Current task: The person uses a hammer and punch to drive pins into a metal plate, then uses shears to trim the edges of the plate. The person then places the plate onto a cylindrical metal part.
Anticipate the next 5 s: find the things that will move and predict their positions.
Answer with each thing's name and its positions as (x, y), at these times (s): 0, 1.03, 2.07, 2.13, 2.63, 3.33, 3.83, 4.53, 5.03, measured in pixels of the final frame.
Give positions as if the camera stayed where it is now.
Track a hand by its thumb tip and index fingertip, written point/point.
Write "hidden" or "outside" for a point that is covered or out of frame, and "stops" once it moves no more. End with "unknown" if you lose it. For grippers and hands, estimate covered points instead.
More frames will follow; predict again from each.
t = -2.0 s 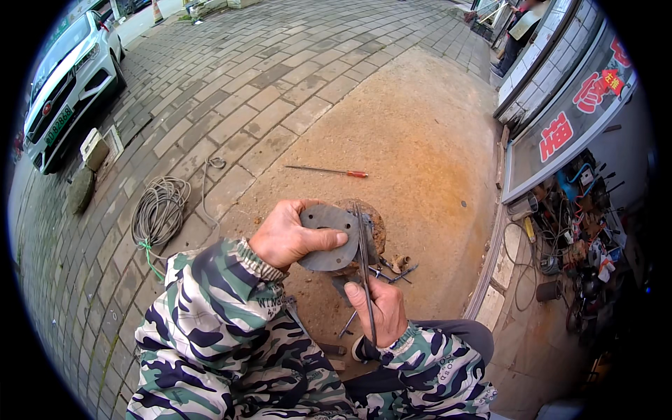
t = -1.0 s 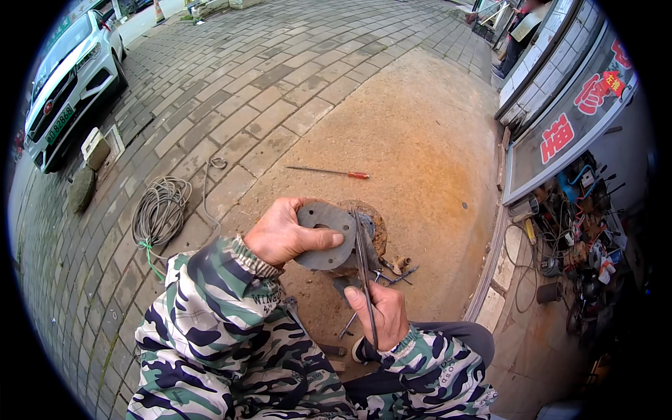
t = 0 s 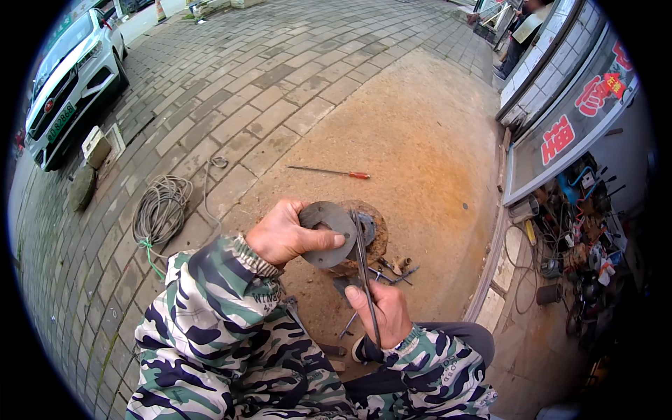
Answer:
gray round gasket plate with holes: (327, 233) (327, 235) (327, 243) (331, 244) (358, 235) (338, 239) (328, 234) stops
large metal shears: (363, 270) (365, 270) (400, 265) (406, 258) (417, 229) (390, 235) (367, 257) stops
left hand: (340, 239)/(341, 226) (340, 246)/(343, 233) (341, 255)/(344, 237) (342, 255)/(347, 235) (326, 199)/(358, 213) (346, 230)/(346, 222) (339, 222)/(333, 215) (339, 224)/(335, 219) (337, 225)/(334, 220)
right hand: (347, 290)/(361, 304) (350, 291)/(363, 306) (374, 275)/(375, 288) (374, 272)/(374, 278) (385, 245)/(389, 241) (367, 247)/(369, 255) (353, 275)/(370, 286) stops

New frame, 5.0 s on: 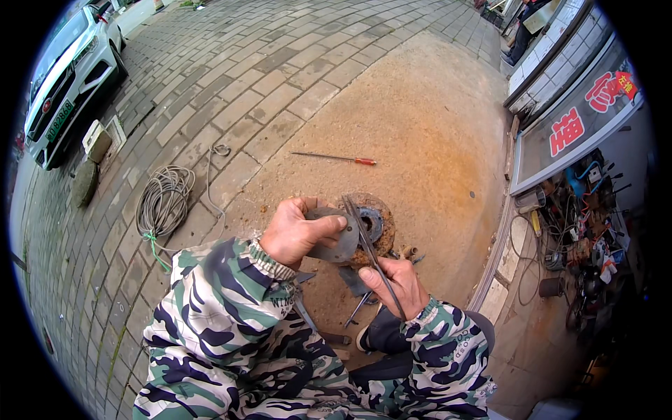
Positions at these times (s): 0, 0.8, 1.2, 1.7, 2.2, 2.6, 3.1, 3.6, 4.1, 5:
gray round gasket plate with holes: (332, 234) (328, 236) (325, 239) (305, 224) (304, 214) (344, 217) (362, 232) (363, 220) (364, 226) (346, 235)
large metal shears: (372, 255) (372, 261) (372, 263) (365, 296) (365, 260) (384, 224) (416, 219) (430, 216) (434, 217) (383, 249)
left hand: (343, 222)/(340, 216) (340, 227)/(339, 222) (337, 231)/(336, 226) (314, 206)/(315, 199) (301, 193)/(300, 188) (329, 200)/(330, 196) (350, 229)/(356, 226) (336, 206)/(360, 213) (335, 204)/(362, 210) (350, 218)/(349, 216)
right hand: (362, 270)/(372, 282) (364, 278)/(380, 291) (364, 281)/(381, 293) (350, 310)/(380, 305) (346, 270)/(368, 267) (346, 237)/(362, 231) (381, 232)/(392, 226) (396, 232)/(405, 226) (400, 232)/(410, 227) (365, 265)/(374, 268)

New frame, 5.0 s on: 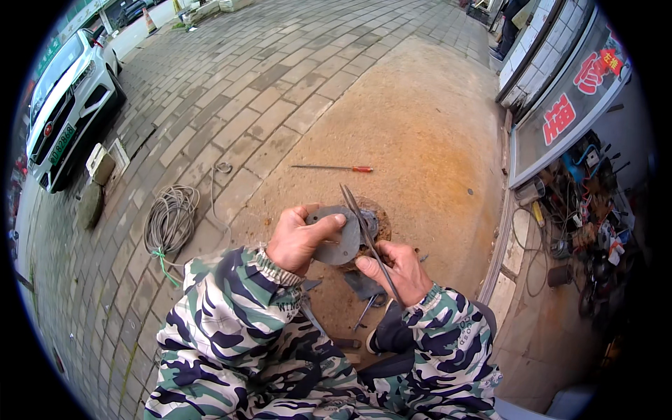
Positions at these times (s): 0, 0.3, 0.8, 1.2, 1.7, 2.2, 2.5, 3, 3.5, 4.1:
gray round gasket plate with holes: (334, 234) (325, 236) (326, 236) (326, 237) (324, 238) (321, 242) (321, 245) (318, 251) (316, 261) (318, 261)
large metal shears: (371, 245) (363, 245) (364, 245) (365, 245) (365, 248) (366, 254) (368, 257) (370, 262) (370, 268) (374, 264)
left hand: (335, 218)/(335, 216) (331, 217)/(331, 216) (334, 218)/(332, 215) (334, 219)/(332, 216) (334, 221)/(332, 217) (332, 229)/(329, 227) (333, 233)/(330, 229) (333, 241)/(333, 238) (333, 254)/(332, 250) (331, 255)/(332, 252)
right hand: (354, 261)/(365, 265) (351, 263)/(366, 270) (354, 261)/(366, 273) (354, 260)/(368, 273) (357, 264)/(373, 277) (359, 272)/(368, 277) (362, 276)/(374, 282) (365, 283)/(384, 291) (368, 293)/(389, 297) (367, 291)/(381, 297)

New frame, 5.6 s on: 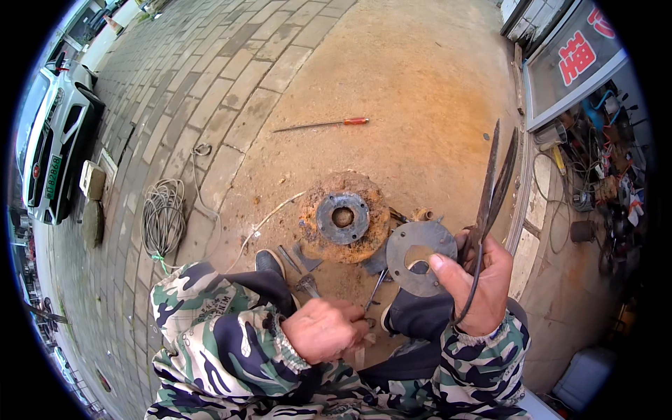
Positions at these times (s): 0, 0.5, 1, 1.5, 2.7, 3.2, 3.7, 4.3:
gray round gasket plate with holes: (421, 258) (359, 281) (353, 242) (360, 244) (376, 233) (336, 245) (343, 238) (351, 236)
large metal shears: (481, 229) (419, 241) (424, 218) (435, 219) (447, 206) (423, 219) (428, 215) (428, 219)
left hand: (357, 337)/(350, 330) (348, 279)/(357, 266) (304, 259)/(329, 245) (311, 258)/(334, 245) (366, 253)/(360, 234) (311, 237)/(332, 225) (293, 216)/(334, 213) (306, 231)/(332, 221)
right hand: (438, 258)/(452, 246) (378, 275)/(390, 256) (381, 243)/(394, 233) (400, 237)/(400, 235) (413, 224)/(413, 212) (385, 244)/(389, 230) (391, 243)/(396, 226) (390, 236)/(398, 223)

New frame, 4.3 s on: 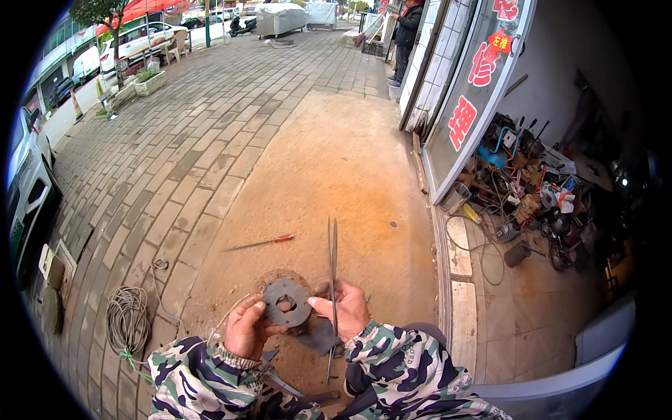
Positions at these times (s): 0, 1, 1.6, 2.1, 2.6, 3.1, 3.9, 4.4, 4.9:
large metal shears: (333, 283) (339, 277) (326, 289) (329, 286) (332, 286) (338, 284) (317, 284) stops
left hand: (257, 304)/(273, 298) (260, 303)/(270, 290) (270, 308)/(275, 306) (272, 306)/(281, 306) (270, 307)/(277, 302) (278, 313)/(273, 296) (270, 307)/(262, 296) (270, 311)/(262, 300) (271, 313)/(264, 302)

